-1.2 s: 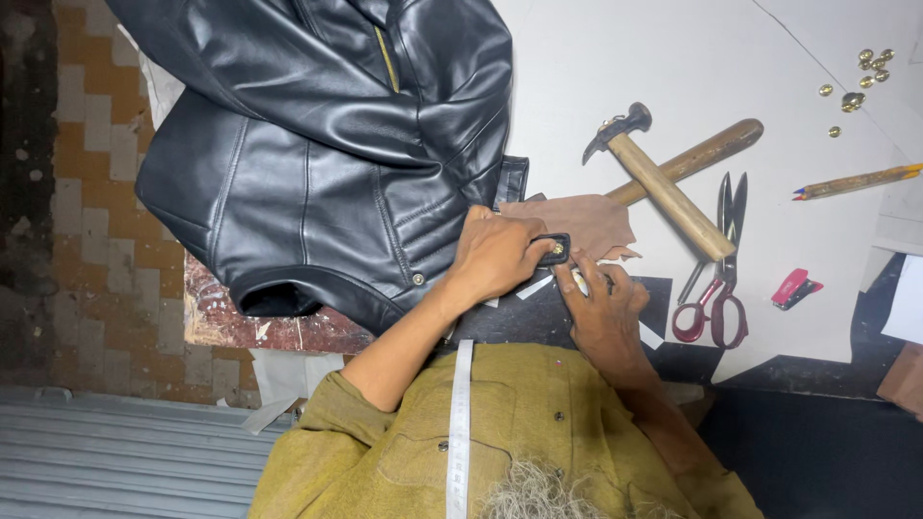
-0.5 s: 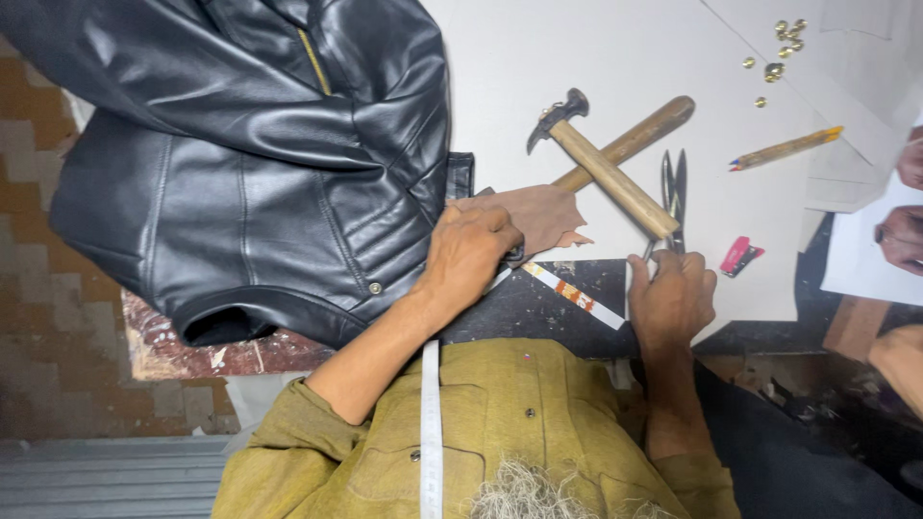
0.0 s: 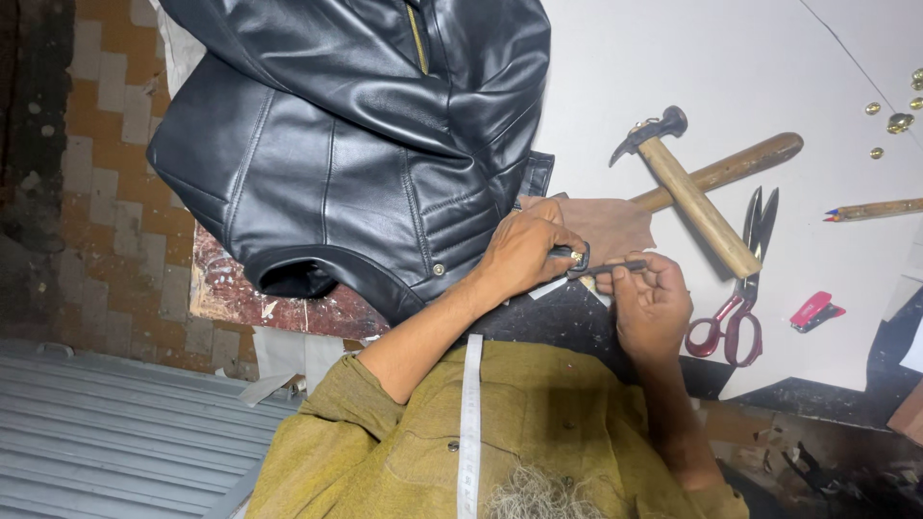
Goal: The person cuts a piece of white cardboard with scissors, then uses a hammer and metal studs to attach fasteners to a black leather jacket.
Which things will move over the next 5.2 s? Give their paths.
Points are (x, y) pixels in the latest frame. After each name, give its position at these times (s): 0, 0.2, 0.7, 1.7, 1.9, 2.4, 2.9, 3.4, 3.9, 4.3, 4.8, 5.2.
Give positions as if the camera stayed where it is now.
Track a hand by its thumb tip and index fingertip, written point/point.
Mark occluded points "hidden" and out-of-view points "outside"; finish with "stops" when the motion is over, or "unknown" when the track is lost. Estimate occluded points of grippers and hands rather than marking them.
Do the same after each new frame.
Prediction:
black leather jacket: (361, 144) (362, 143) (362, 146) (365, 136) (367, 144) (355, 113) (360, 130) (361, 137) (351, 93) (352, 79) (346, 85) (361, 114)
wooden-handled hammer: (687, 195) (687, 195) (687, 195) (658, 308) (707, 336) (640, 193) (625, 207) (626, 205) (603, 208) stops
small dark metal punch: (613, 267) (609, 259) (585, 258) hidden hidden hidden (694, 207) (710, 146) stops
left hand: (572, 265)/(582, 247) (573, 271)/(582, 246) (572, 268)/(584, 248) (580, 262)/(581, 249) (578, 262)/(580, 249) (580, 260)/(578, 246) (580, 262)/(582, 249) (562, 269)/(570, 242) (507, 186)/(530, 175) (483, 162)/(512, 154) (471, 177)/(496, 150) (354, 284)/(335, 270)
right hand: (622, 270)/(631, 259) (608, 262)/(617, 251) (586, 259)/(592, 252) (674, 339)/(696, 330) (676, 354)/(699, 345) (627, 244)/(652, 206) (716, 204)/(733, 199) (614, 272)/(615, 256) (574, 237)/(573, 225) (559, 228)/(556, 217) (524, 213)/(526, 168) (476, 265)/(465, 248)

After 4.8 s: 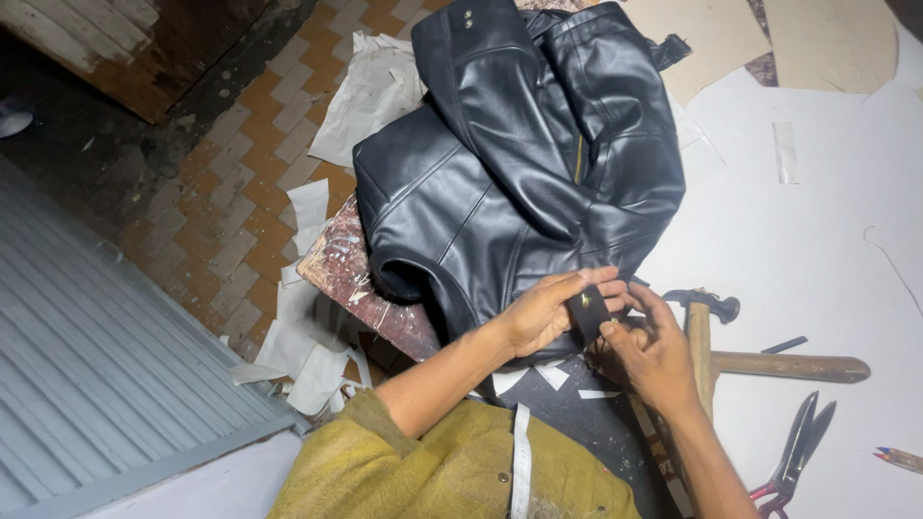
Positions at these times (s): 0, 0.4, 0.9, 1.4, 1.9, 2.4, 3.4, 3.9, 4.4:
black leather jacket: (519, 173) (524, 197) (525, 202) (525, 206) (512, 202) (518, 192) stops
left hand: (584, 277)/(608, 266) (446, 315)/(431, 297) (503, 337)/(501, 314) (519, 332)/(507, 313) (534, 337)/(534, 324) (565, 316)/(567, 314) (594, 318)/(602, 322) (591, 318)/(597, 322) (595, 315)/(602, 312)
right hand: (607, 325)/(622, 291) (559, 345)/(554, 328) (521, 334)/(537, 325) (547, 323)/(572, 291) (541, 337)/(555, 312) (563, 339)/(596, 306) (648, 322)/(641, 318) (642, 321)/(637, 318) (651, 317)/(641, 317)

